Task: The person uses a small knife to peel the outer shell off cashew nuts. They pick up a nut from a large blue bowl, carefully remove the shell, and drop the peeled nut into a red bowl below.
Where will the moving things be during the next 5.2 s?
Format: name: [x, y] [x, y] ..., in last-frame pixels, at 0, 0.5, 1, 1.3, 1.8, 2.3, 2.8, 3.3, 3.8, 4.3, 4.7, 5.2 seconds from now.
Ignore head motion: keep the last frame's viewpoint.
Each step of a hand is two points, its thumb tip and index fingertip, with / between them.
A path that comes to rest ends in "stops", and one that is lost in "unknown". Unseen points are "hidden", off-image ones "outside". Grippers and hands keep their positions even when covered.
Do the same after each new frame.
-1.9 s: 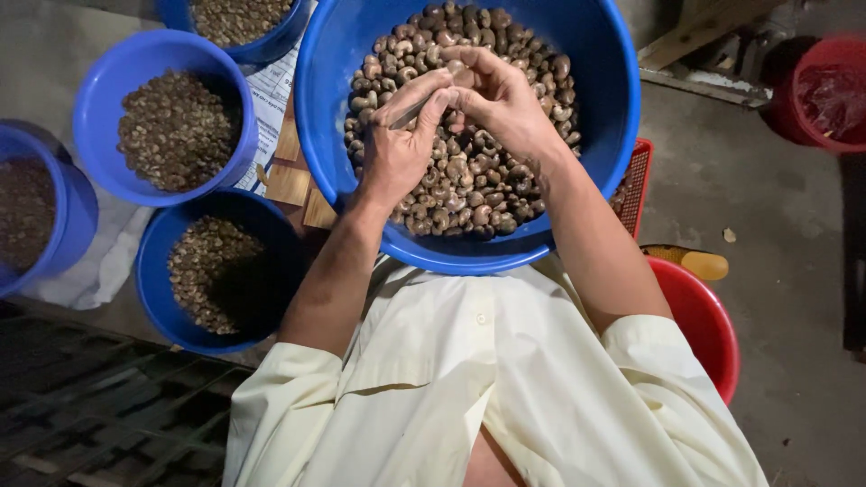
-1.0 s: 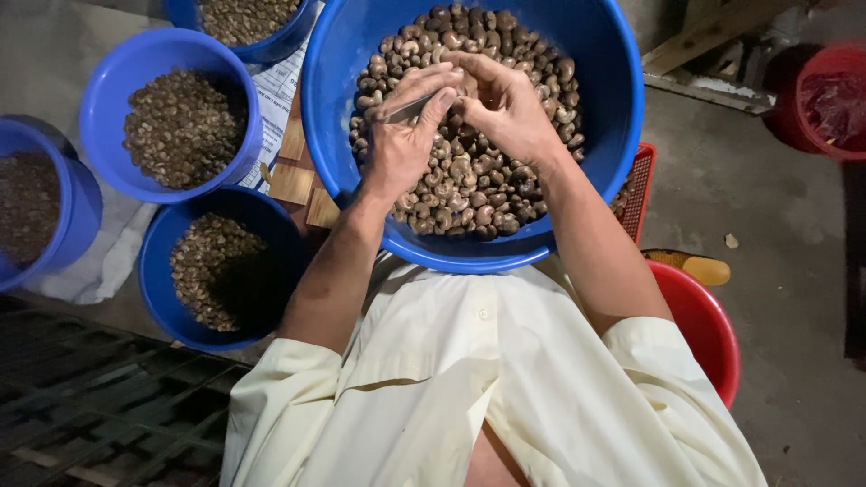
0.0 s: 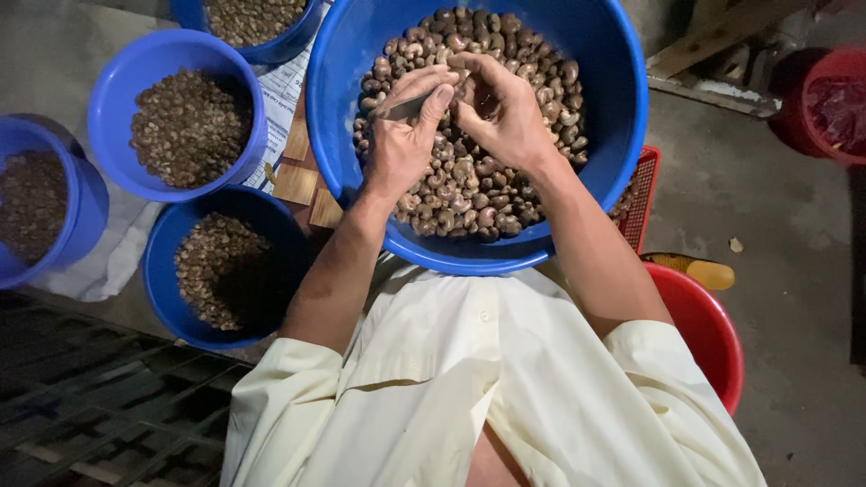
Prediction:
small metal knife: [410, 107] [406, 103] [398, 104] [395, 106] [390, 102] [387, 104] [392, 107] [394, 102] stops
right hand: [462, 100]/[450, 65] [464, 101]/[449, 62] [447, 97]/[442, 58] [456, 91]/[442, 52] [453, 95]/[437, 62] [458, 93]/[440, 74] [460, 92]/[447, 62] [459, 94]/[459, 56] [461, 92]/[464, 54] [679, 169]/[701, 167] [641, 286]/[659, 283] [583, 100]/[577, 66]

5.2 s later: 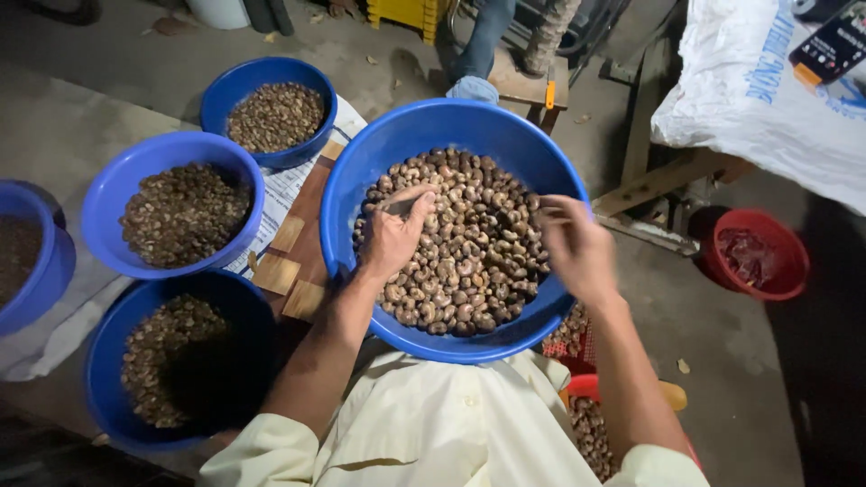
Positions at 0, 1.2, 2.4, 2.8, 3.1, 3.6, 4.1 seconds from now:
small metal knife: [402, 206] [413, 209] [414, 216] [416, 218] [411, 222] [418, 219] [422, 220]
right hand: [545, 222]/[540, 199] [450, 205]/[444, 196] [604, 406]/[611, 402] [529, 223]/[524, 204] [442, 232]/[450, 209] [450, 243]/[463, 226] [458, 250]/[457, 232]

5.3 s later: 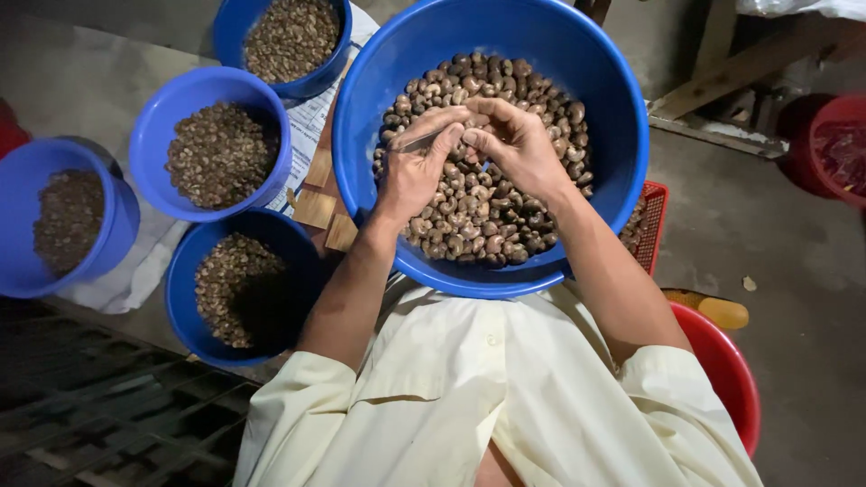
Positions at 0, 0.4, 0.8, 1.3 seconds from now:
right hand: [465, 136]/[464, 103] [463, 136]/[462, 100] [466, 134]/[463, 105] [467, 135]/[473, 118]

